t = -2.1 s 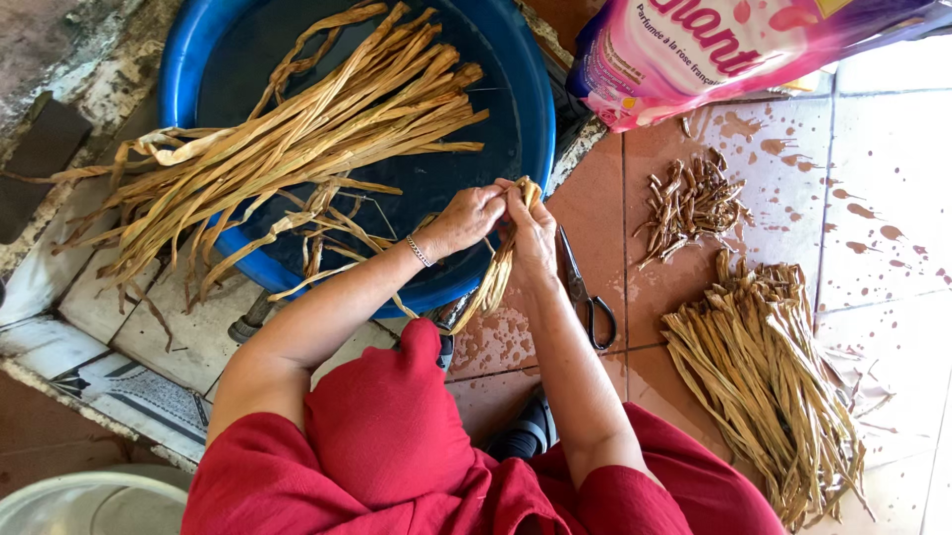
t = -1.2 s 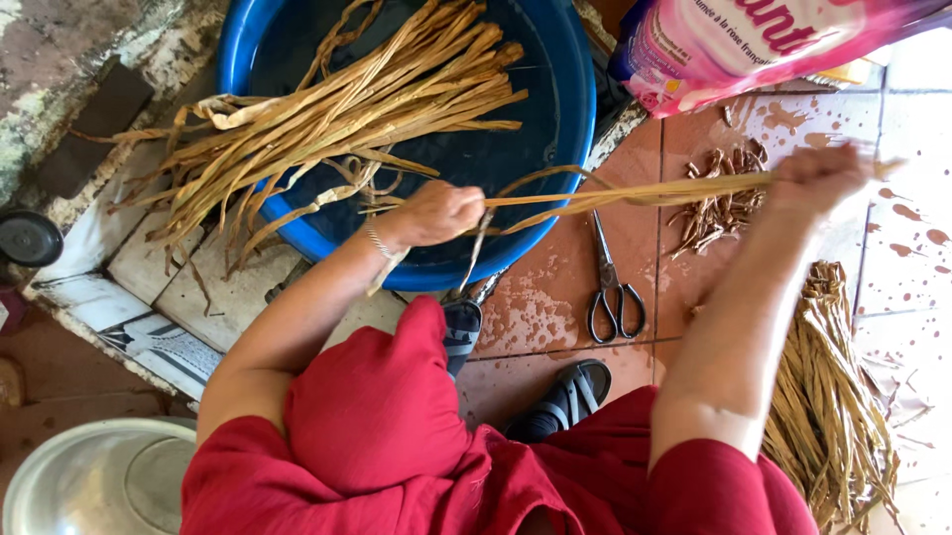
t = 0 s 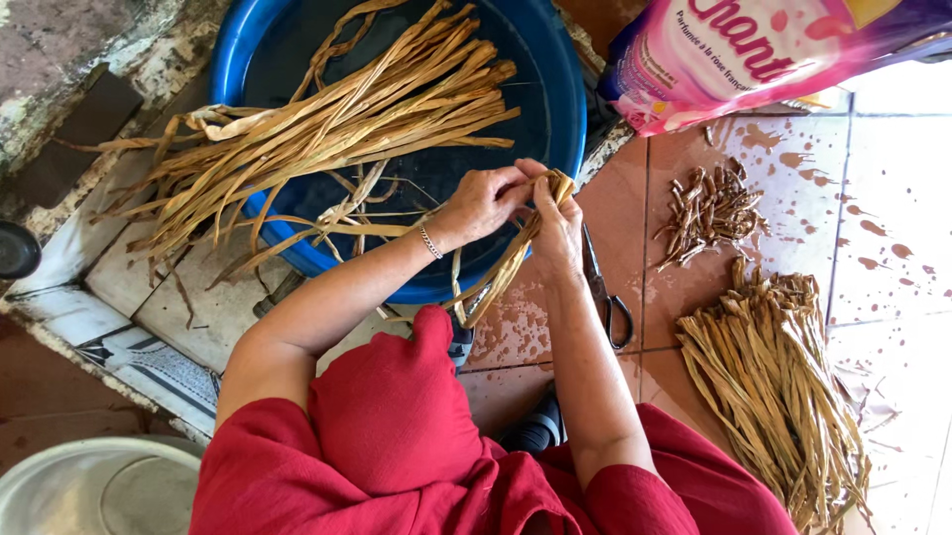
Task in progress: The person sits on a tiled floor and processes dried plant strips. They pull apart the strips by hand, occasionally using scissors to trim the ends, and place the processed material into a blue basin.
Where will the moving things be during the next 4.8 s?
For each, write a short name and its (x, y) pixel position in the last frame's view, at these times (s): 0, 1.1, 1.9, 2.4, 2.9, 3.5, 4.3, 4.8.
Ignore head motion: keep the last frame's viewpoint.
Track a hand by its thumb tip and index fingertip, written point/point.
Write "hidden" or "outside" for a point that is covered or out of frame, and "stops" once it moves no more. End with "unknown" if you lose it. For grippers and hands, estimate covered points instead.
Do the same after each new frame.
bunch of dried plant strips: (513, 260) (622, 211) (526, 269) (512, 256) (578, 214) (649, 197) (570, 242) (519, 273)
left hand: (530, 189)/(529, 185) (427, 231)/(416, 246) (483, 168)/(483, 171) (539, 189)/(538, 193) (523, 225)/(513, 231) (443, 216)/(438, 224) (440, 172)/(438, 182) (438, 187)/(434, 189)
right hand: (544, 179)/(528, 166) (812, 169)/(805, 169) (562, 183)/(555, 180) (555, 183)/(541, 167) (673, 161)/(663, 162) (909, 186)/(893, 174) (642, 142)/(627, 149) (531, 179)/(516, 190)

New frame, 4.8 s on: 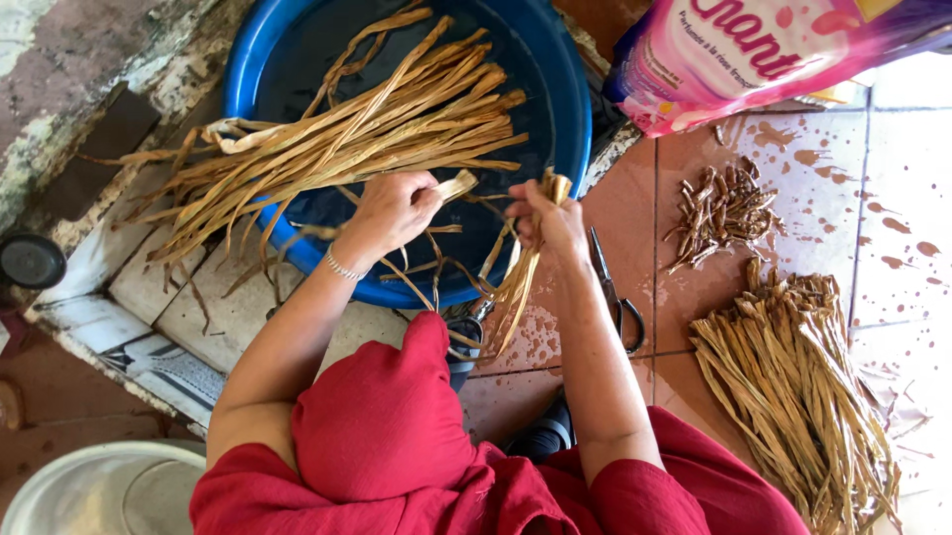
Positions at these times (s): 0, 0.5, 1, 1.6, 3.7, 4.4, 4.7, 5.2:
bunch of dried plant strips: (521, 275) (520, 249) (494, 256) (547, 214) (750, 144) (541, 221) (627, 190) (723, 175)
left hand: (438, 191)/(434, 194) (441, 241)/(447, 233) (514, 194)/(507, 200) (524, 231)/(517, 233) (389, 173)/(387, 179) (522, 190)/(517, 209) (513, 222)/(504, 227) (444, 219)/(442, 217)
right hand: (530, 181)/(516, 193) (574, 164)/(569, 158) (529, 175)/(509, 171) (618, 160)/(605, 163) outside/(943, 142) (558, 149)/(545, 157) (708, 113)/(699, 126) (902, 122)/(876, 118)

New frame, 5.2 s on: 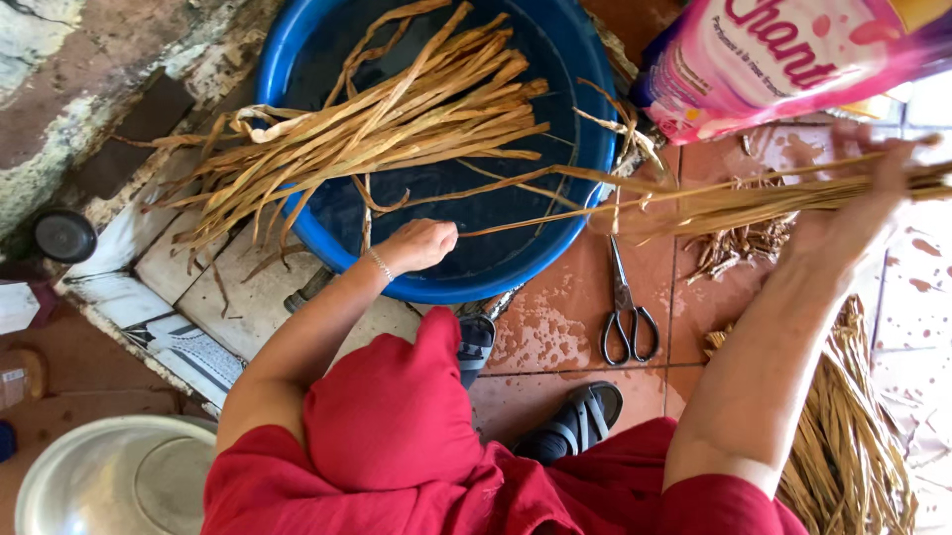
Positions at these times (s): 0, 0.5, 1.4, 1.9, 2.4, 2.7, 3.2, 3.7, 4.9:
bunch of dried plant strips: (729, 205) (564, 251) (532, 245) (578, 230) (695, 215) (676, 236) (558, 260) (558, 255) (661, 221)
left hand: (453, 239)/(451, 237) (394, 116)/(389, 104) (530, 208)/(534, 204) (542, 249)/(531, 243) (478, 261)/(469, 259) (418, 236)/(421, 228) (459, 146)/(456, 148) (513, 238)/(517, 226) (504, 263)/(495, 261)
right hand: (908, 158)/(882, 153) (589, 172)/(591, 166) (549, 191)/(541, 181) (621, 182)/(602, 184) (836, 189)/(830, 187) (839, 166)/(809, 178) (598, 185)/(596, 177) (596, 179)/(598, 177) (773, 183)/(762, 179)

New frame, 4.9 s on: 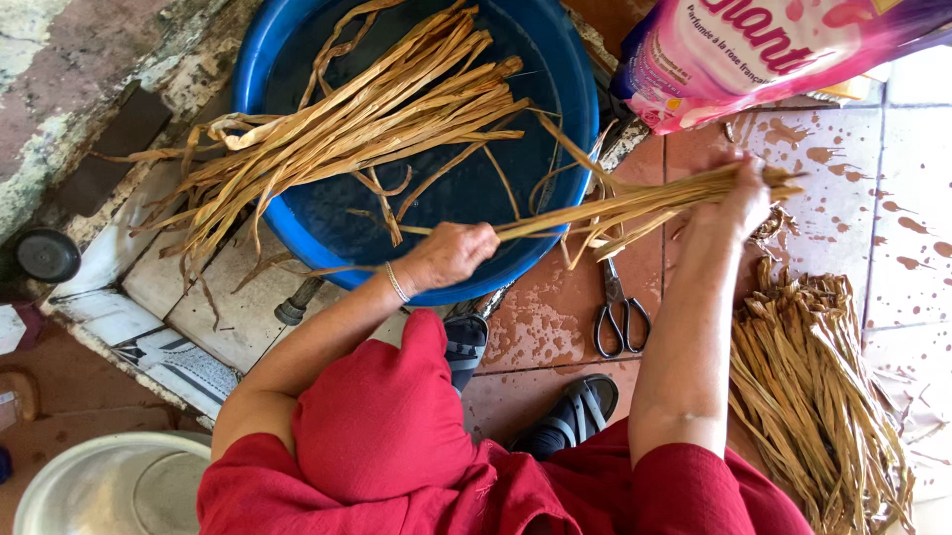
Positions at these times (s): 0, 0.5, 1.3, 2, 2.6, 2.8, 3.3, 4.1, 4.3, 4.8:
bunch of dried plant strips: (647, 205) (649, 232) (627, 231) (546, 244) (514, 248) (538, 234) (675, 204) (686, 222) (685, 228) (600, 246)
left hand: (492, 251)/(483, 249) (430, 236)/(414, 238) (395, 211)/(387, 203) (451, 188)/(455, 179) (523, 197)/(525, 194) (531, 214)/(521, 214) (441, 236)/(434, 235) (364, 212)/(360, 200) (428, 168)/(428, 168) (488, 147)/(478, 153)
right hand: (755, 165)/(745, 161) (792, 161)/(773, 176) (711, 141)/(685, 147) (571, 172)/(564, 167) (533, 181)/(523, 175) (578, 172)/(559, 176) (866, 166)/(844, 171) (889, 165)/(852, 182) (866, 159)/(828, 174) (646, 166)/(658, 162)

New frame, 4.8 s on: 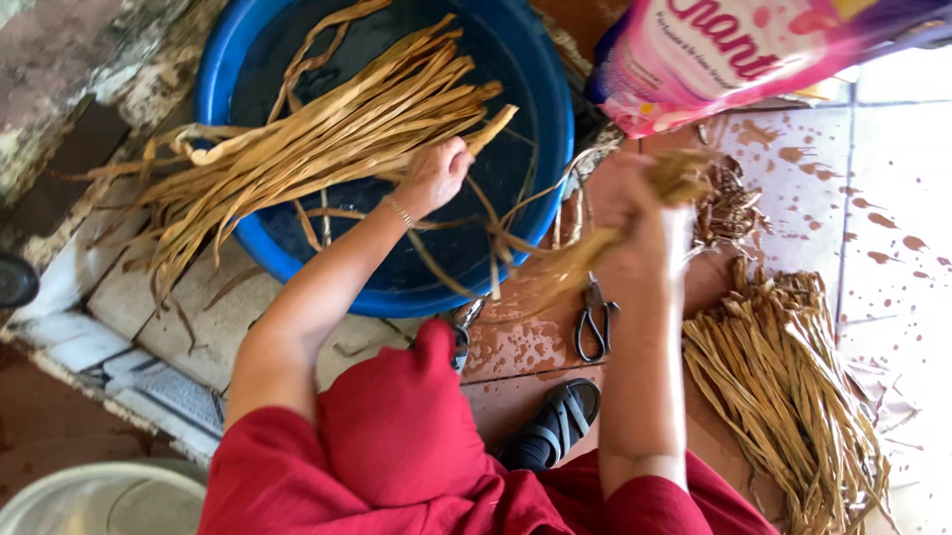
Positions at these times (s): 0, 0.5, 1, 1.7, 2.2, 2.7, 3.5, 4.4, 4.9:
bunch of dried plant strips: (588, 250) (530, 243) (527, 243) (681, 178) (670, 138) (558, 77) (380, 138) (431, 209) (395, 218)
left hand: (470, 153)/(461, 160) (539, 194)/(537, 192) (542, 202)/(526, 206) (464, 245)/(459, 238) (464, 188)/(446, 113) (593, 96)/(594, 99) (223, 163)/(263, 145) (399, 215)/(401, 174) (336, 233)/(338, 233)
right hand: (629, 167)/(641, 162) (546, 176)/(542, 163) (567, 163)/(558, 168) (828, 128)/(813, 130) (806, 48)/(780, 61) (574, 191)/(668, 25) (560, 88)/(534, 73) (430, 217)/(419, 208) (448, 203)/(447, 200)

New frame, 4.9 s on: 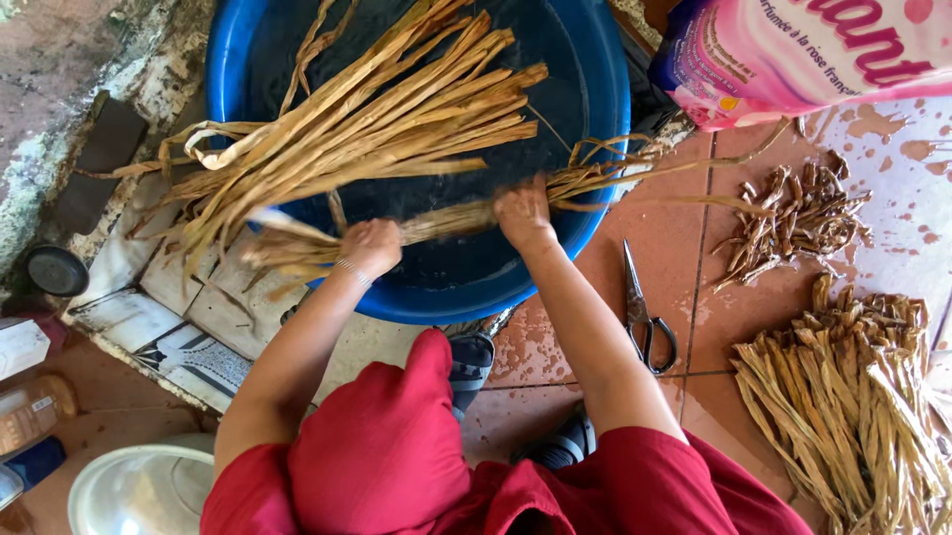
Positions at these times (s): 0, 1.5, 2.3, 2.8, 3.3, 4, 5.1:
bunch of dried plant strips: (446, 220) (691, 265) (675, 276) (671, 275) (671, 285) (660, 286) (661, 279)
black-handled scissors: (638, 309) (613, 315) (718, 374) (685, 353) (719, 374) (720, 368) (723, 385)
left hand: (387, 238)/(389, 236) (711, 276)/(681, 269) (697, 300)/(682, 255) (687, 306)/(677, 254) (684, 304)/(676, 266) (665, 306)/(664, 272) (658, 301)/(666, 264)
right hand: (503, 202)/(502, 198) (607, 342)/(629, 335) (672, 399)/(717, 364) (645, 374)/(679, 347) (673, 394)/(728, 361) (680, 394)/(701, 356) (705, 410)/(692, 368)

